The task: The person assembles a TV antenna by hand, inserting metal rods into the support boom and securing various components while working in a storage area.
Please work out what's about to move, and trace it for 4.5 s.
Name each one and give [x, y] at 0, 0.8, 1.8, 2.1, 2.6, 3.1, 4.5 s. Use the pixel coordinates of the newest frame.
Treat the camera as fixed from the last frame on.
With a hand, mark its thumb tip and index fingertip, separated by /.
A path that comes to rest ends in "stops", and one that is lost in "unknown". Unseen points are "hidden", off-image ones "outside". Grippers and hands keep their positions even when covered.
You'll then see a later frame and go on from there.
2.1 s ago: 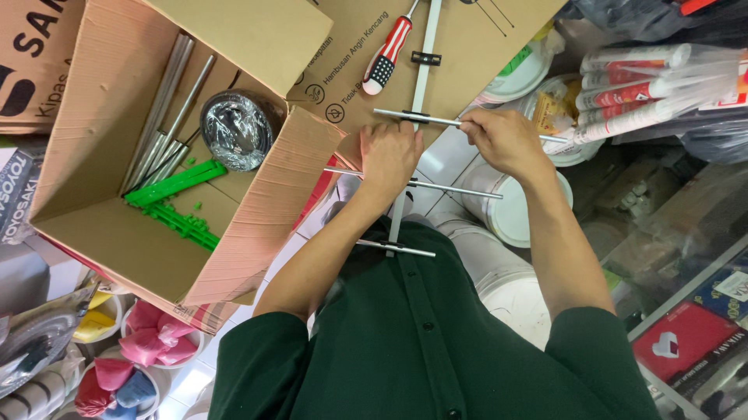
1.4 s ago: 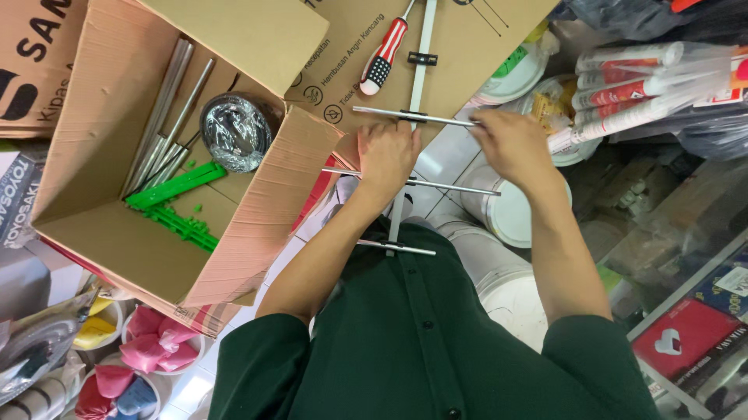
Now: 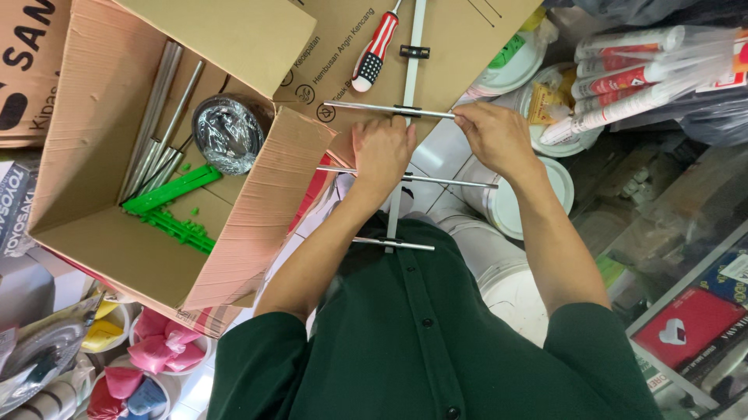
silver metal rod: [418, 112] [419, 112] [418, 114] [420, 116] [421, 88] stops
left hand: [413, 127]/[399, 134] [412, 127]/[396, 135] [414, 128]/[399, 136] [414, 129]/[399, 136] [416, 130]/[399, 137] [341, 181]/[334, 163] [356, 225]/[356, 214]
right hand: [456, 120]/[456, 113] [501, 121]/[498, 118] [549, 117]/[530, 108] [539, 132]/[524, 119] [508, 151]/[497, 133] [494, 167]/[488, 168] [567, 189]/[554, 171]

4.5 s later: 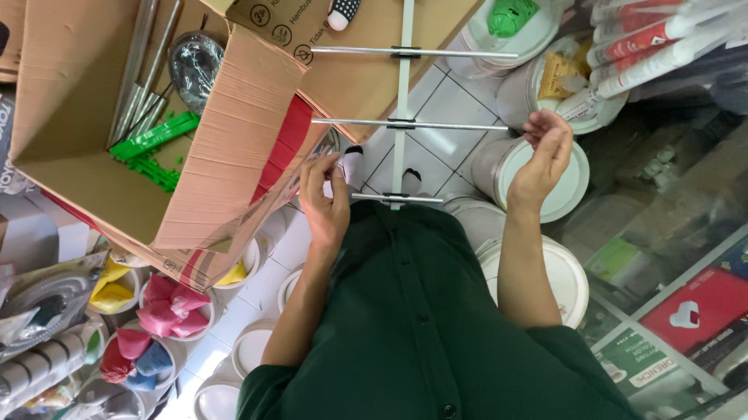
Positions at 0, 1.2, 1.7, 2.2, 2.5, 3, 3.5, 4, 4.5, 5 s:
silver metal rod: [158, 61] [158, 61] [144, 33] [186, 35] [84, 1] [75, 67] [218, 127] [433, 105] [518, 39] [528, 22]
left hand: [336, 168]/[335, 154] [179, 216]/[165, 193] [119, 59]/[107, 39] [151, 31]/[152, 21] outside outside [124, 144]/[118, 132] [434, 109]/[436, 96] [421, 5]/outside [426, 16]/[409, 10]
right hand: [556, 130]/[543, 114] [228, 170]/[220, 157] [120, 93]/[103, 82] [133, 87]/[117, 76] [133, 94]/[113, 84] [158, 106]/[151, 49] [303, 136]/[305, 126] [460, 119]/[458, 97] [538, 41]/[536, 20] outside

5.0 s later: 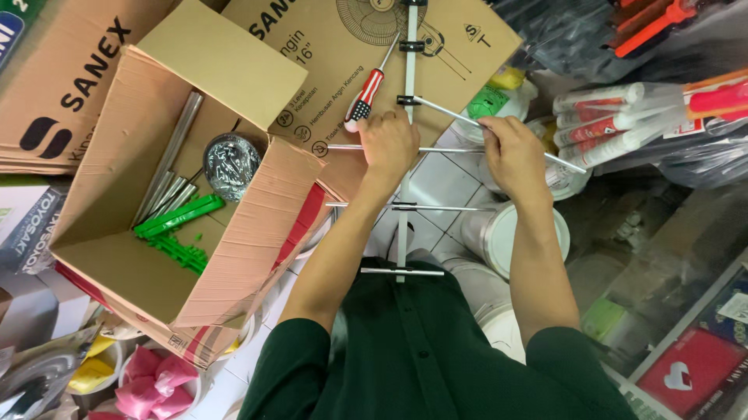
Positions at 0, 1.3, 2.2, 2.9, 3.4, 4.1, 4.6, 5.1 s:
silver metal rod: [500, 134] [511, 100] [504, 101] [500, 105] [503, 109] [485, 112] stops
left hand: [412, 126]/[397, 120] [414, 131]/[403, 132] [412, 133]/[402, 135] stops
right hand: [484, 131]/[481, 123] [475, 105]/[469, 101] [466, 105]/[463, 99] [452, 110]/[455, 111] [424, 112]/[430, 111] [419, 113]/[426, 120] [489, 122]/[493, 111] [483, 121]/[493, 116]

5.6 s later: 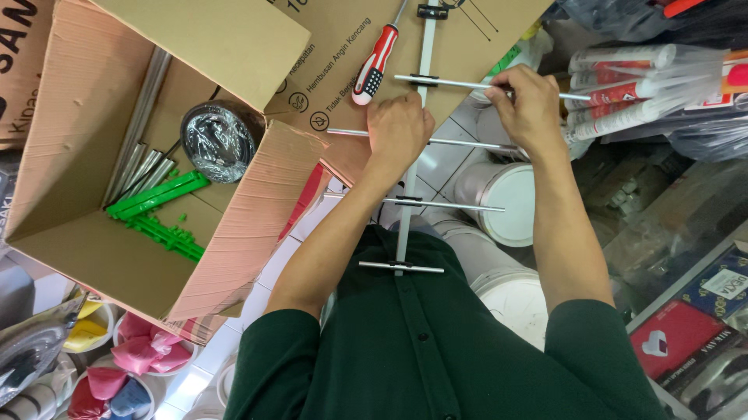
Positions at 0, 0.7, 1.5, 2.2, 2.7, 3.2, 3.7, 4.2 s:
silver metal rod: [492, 87] [452, 83] [441, 82] [434, 81] stops
American-flag-handled screwdriver: [378, 62] [353, 47] [349, 42] [347, 41] stops
right hand: [485, 93]/[496, 86] [447, 84]/[455, 81] [486, 91]/[484, 85] [478, 90]/[477, 85] [504, 83]/[502, 74] [570, 108]/[538, 84] [592, 87]/[548, 45] [586, 73]/[541, 36]

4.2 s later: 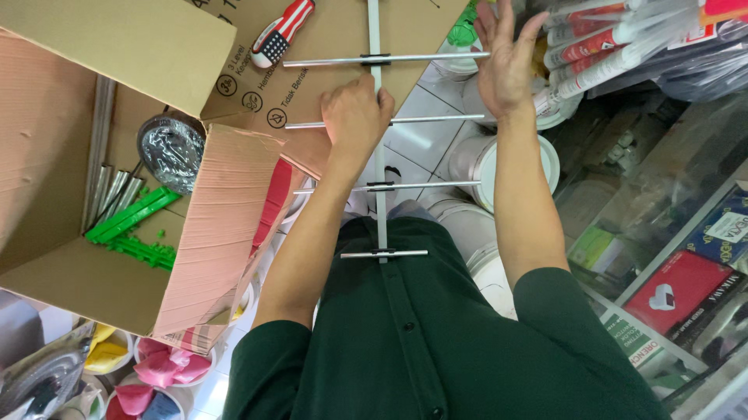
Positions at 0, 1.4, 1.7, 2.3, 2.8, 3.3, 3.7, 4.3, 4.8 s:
silver metal rod: [387, 60] [382, 59] [380, 58] [382, 60] [364, 49] stops
left hand: [381, 91]/[370, 96] [379, 90]/[368, 95] [378, 88]/[368, 93] [381, 90]/[369, 93] [380, 89]/[367, 93] [358, 145]/[342, 124] [297, 210]/[285, 195] [265, 273]/[269, 248] [193, 280]/[183, 238]
right hand: [548, 25]/outside [402, 63]/[400, 53] [396, 60]/[394, 55] [396, 61]/[398, 52] [519, 88]/[504, 87] [513, 130]/[484, 120] [510, 155]/[496, 141] [434, 262]/[449, 241] [398, 253]/[403, 233]

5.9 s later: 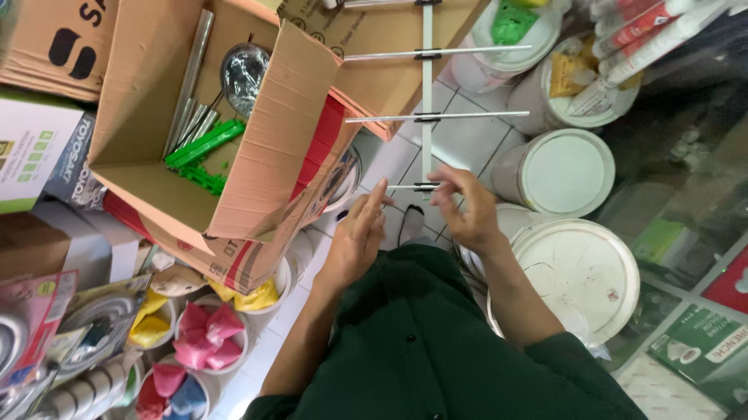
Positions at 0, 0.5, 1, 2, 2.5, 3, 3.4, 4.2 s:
silver metal rod: hidden hidden hidden [179, 74] [188, 69] [131, 54] [108, 112] [397, 130]
left hand: [381, 222]/[379, 192] [283, 224]/[282, 193] [173, 195]/[164, 164] [187, 44]/[186, 46] [197, 47]/[196, 50] [145, 42]/[135, 43] [106, 95]/[66, 77] [419, 152]/[408, 122]
right hand: [447, 198]/[441, 191] [315, 211]/[306, 200] [212, 157]/[198, 147] [169, 121]/[158, 104] [169, 119]/[161, 105] [184, 122]/[177, 110] [179, 111]/[147, 66] [354, 103]/[344, 85]

